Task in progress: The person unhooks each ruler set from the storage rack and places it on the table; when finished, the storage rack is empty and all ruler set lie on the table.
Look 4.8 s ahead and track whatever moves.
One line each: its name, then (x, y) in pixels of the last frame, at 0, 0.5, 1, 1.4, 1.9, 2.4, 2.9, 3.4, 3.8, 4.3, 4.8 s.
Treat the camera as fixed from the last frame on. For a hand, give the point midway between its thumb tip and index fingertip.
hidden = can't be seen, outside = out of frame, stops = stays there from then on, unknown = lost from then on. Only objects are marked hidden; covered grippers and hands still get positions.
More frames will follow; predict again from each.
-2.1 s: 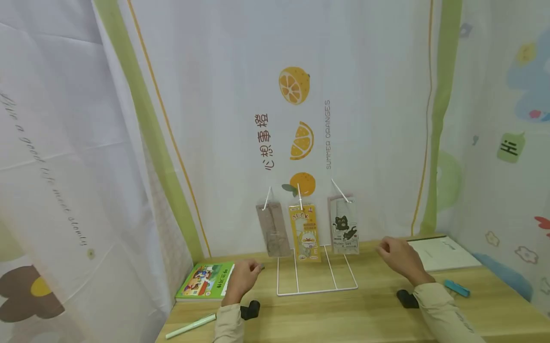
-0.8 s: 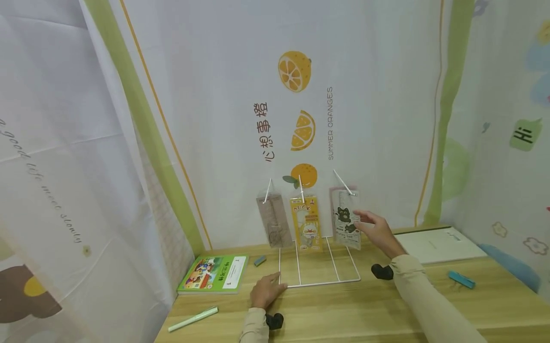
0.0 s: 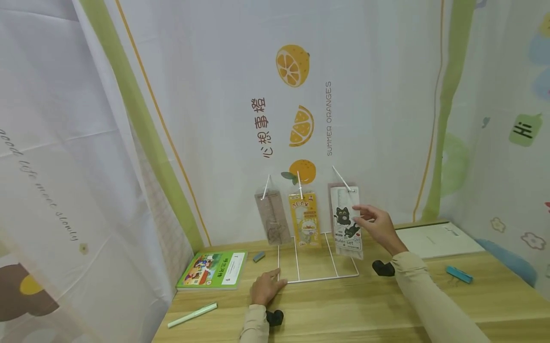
white ruler set with black cats: (347, 222) (353, 231) (359, 237) (363, 239) (378, 262) (397, 311) (397, 316) stops
right hand: (355, 214) (357, 217) (364, 222) (368, 222) (381, 241) (395, 288) (396, 298) (395, 301) (397, 299) (397, 281) (387, 249)

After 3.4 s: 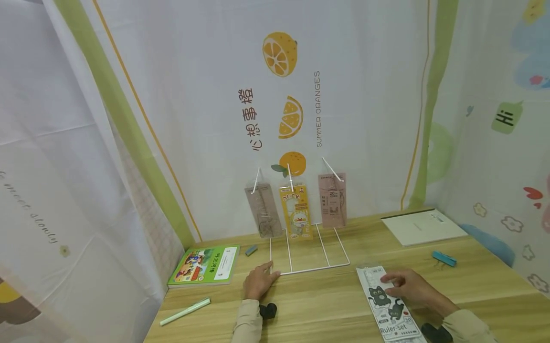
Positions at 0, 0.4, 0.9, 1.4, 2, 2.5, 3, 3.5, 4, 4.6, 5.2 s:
pink ruler set: (333, 200) (333, 200) (333, 200) (333, 200) (333, 200) (331, 198) (333, 204) (340, 213) (342, 218) (345, 226) (349, 230)
right hand: (385, 288) (386, 286) (386, 268) (377, 238) (351, 208) (337, 195) (339, 193) (343, 195) (345, 200) (349, 208) (355, 211)

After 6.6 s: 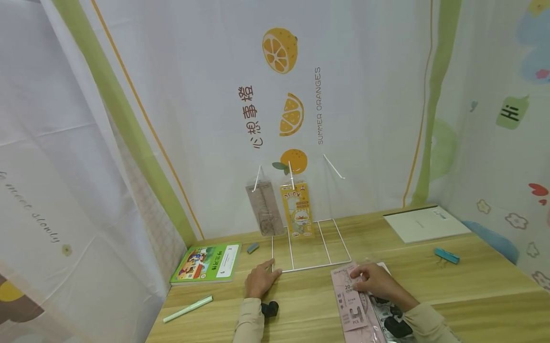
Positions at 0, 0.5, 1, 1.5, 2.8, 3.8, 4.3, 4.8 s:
yellow ruler set: (297, 211) (297, 211) (297, 211) (297, 211) (298, 211) (301, 220) (302, 228) (302, 231)
right hand: (353, 286) (354, 287) (352, 280) (353, 257) (301, 205) (302, 204) (303, 210) (305, 214)

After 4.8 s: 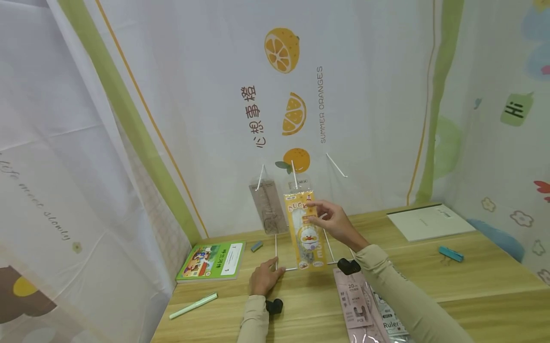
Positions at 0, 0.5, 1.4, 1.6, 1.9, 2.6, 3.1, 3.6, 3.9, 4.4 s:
yellow ruler set: (305, 230) (306, 234) (322, 274) (328, 295) (329, 308) stops
white ruler set with black cats: (299, 186) (299, 186) (299, 186) (299, 186) (299, 186) (299, 186) (299, 186) (299, 186) (299, 186) (292, 202)
right hand: (308, 213) (307, 214) (316, 247) (321, 266) (324, 283) (327, 290) (328, 293) (327, 265) (328, 231) (308, 201)

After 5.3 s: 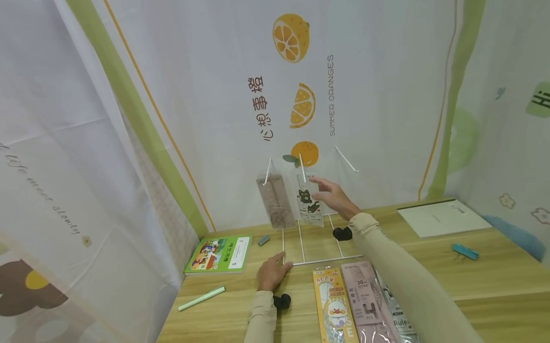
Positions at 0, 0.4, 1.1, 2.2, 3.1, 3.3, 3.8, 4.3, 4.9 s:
white ruler set with black cats: (309, 200) (310, 208) (313, 219) (313, 231) (312, 302) (307, 306) stops
right hand: (311, 187) (313, 189) (315, 197) (316, 208) (311, 278) (308, 283) (306, 285) (312, 271) (365, 247)

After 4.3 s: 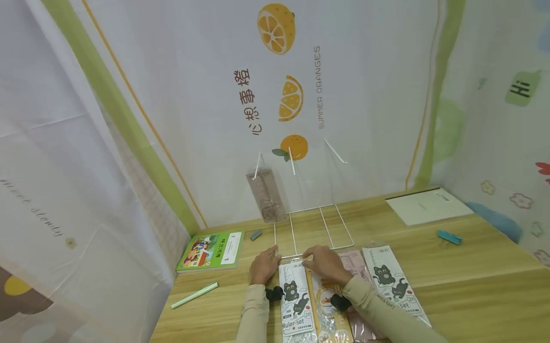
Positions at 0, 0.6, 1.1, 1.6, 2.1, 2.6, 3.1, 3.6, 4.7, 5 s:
translucent grey-pink ruler set: (266, 195) (266, 195) (266, 195) (266, 195) (266, 195) (269, 196) (277, 202) (273, 213) (265, 228) (269, 266)
left hand: (279, 251) (278, 252) (278, 252) (273, 248) (257, 203) (257, 189) (257, 188) (254, 195) (250, 207) (258, 241)
right hand: (303, 263) (354, 238) (351, 242) stops

